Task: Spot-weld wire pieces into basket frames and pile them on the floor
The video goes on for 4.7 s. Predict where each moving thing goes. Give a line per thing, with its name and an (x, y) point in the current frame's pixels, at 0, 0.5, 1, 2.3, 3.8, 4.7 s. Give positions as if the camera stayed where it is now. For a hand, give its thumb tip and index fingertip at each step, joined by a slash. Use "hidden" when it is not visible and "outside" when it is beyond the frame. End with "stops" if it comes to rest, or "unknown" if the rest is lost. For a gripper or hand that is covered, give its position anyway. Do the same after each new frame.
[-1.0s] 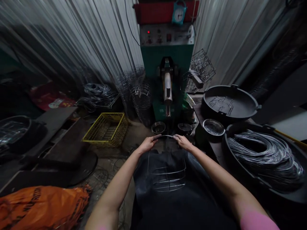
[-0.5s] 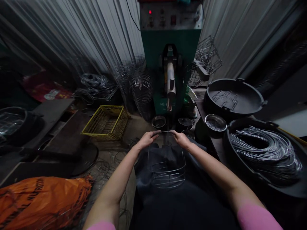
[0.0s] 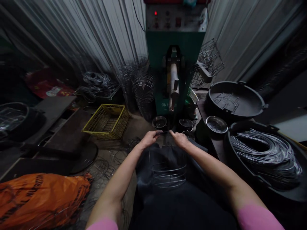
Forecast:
wire basket frame with arched handle: (168, 167) (169, 167) (172, 154) (175, 141) (173, 140) (169, 140)
left hand: (160, 135)/(163, 132) (160, 136)/(163, 132) (164, 121)/(168, 121) (166, 114)/(169, 114) (167, 112)/(169, 112) (165, 127)/(167, 125)
right hand: (176, 137)/(169, 131) (176, 137)/(170, 131) (180, 123)/(175, 119) (180, 114)/(176, 112) (179, 113)/(177, 114) (183, 127)/(180, 128)

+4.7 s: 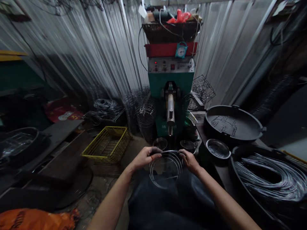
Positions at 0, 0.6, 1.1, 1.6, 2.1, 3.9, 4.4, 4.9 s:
wire basket frame with arched handle: (166, 169) (167, 182) (173, 177) (170, 171) (168, 167) hidden (162, 173) (162, 167)
left hand: (161, 155)/(163, 153) (142, 165)/(146, 167) unknown
right hand: (180, 153)/(177, 154) (191, 150)/(185, 153) (193, 152)/(189, 156) (184, 142)/(183, 147) (181, 139)/(180, 145) (216, 150)/(215, 149) (216, 149)/(216, 148) (176, 153)/(177, 156)

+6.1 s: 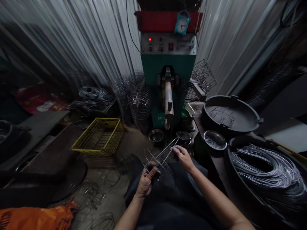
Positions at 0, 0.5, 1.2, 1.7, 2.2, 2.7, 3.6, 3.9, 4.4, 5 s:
wire basket frame with arched handle: (158, 161) (159, 159) (160, 153) (159, 146) (159, 145) (158, 143) (158, 143) (156, 142) (159, 145) (176, 174)
short wire piece: (171, 148) (172, 146) (171, 141) (171, 134) (171, 131) hidden hidden hidden hidden hidden
left hand: (156, 169)/(154, 165) (156, 166)/(154, 162) (158, 160)/(154, 156) (158, 151)/(155, 148) (159, 145)/(155, 143) (159, 145)/(155, 143) (156, 143)/(153, 141) (154, 141)/(151, 139) (154, 147)/(152, 145) (155, 169)/(155, 169)
right hand: (174, 147)/(172, 152) (174, 145)/(171, 150) (173, 140)/(171, 144) (172, 133)/(171, 137) (171, 129)/(171, 133) (175, 127)/(174, 126) (173, 127)/(172, 127) (171, 126)/(170, 125) (182, 133)/(181, 129) (187, 183)/(184, 171)

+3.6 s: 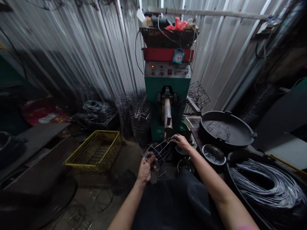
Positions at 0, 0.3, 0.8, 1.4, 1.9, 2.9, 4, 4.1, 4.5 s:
wire basket frame with arched handle: (157, 157) (155, 156) (158, 158) (175, 191) (171, 192) (167, 190) (165, 184) (164, 182) (162, 179)
left hand: (155, 156)/(152, 154) (153, 154)/(150, 152) (153, 161)/(151, 158) (153, 184)/(153, 184) (144, 193)/(159, 188) (168, 197)/(165, 190) (166, 192)/(161, 186) (165, 188)/(161, 183) (162, 185)/(158, 180)
right hand: (171, 140)/(170, 140) (170, 139)/(169, 139) (180, 146)/(180, 142) (186, 201)/(184, 188) (191, 204)/(186, 201) (215, 159)/(212, 156) (214, 153)/(213, 153) (210, 153)/(208, 152) (175, 163)/(176, 168)

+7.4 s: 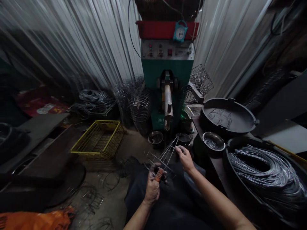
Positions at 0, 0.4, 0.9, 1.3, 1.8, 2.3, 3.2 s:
wire basket frame with arched handle: (160, 164) (161, 157) (161, 154) (161, 152) (159, 145) stops
short wire piece: (175, 147) (173, 142) (174, 140) (172, 138) (169, 132) (170, 130) hidden
left hand: (162, 170)/(159, 165) (161, 164)/(159, 160) (161, 159)/(159, 157) (161, 157)/(158, 154) (159, 149)/(157, 147) (160, 145)/(157, 144) (160, 146)/(157, 145)
right hand: (176, 147)/(175, 152) (175, 143)/(174, 147) (174, 140)/(174, 145) (173, 138)/(174, 143) (170, 131)/(171, 136) (171, 129)/(172, 134) (173, 129)/(171, 129)

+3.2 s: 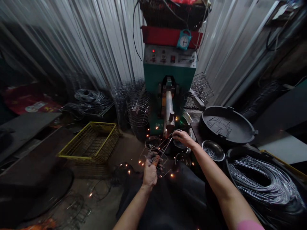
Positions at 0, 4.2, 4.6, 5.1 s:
wire basket frame without handle: hidden (141, 137) (170, 186) (173, 180)
left hand: (159, 156)/(156, 154) (146, 136)/(142, 132) (170, 178)/(166, 172) (176, 179)/(172, 172)
right hand: (173, 137)/(171, 137) (183, 169)/(181, 167) (230, 160)/(228, 157) (271, 172)/(265, 173)

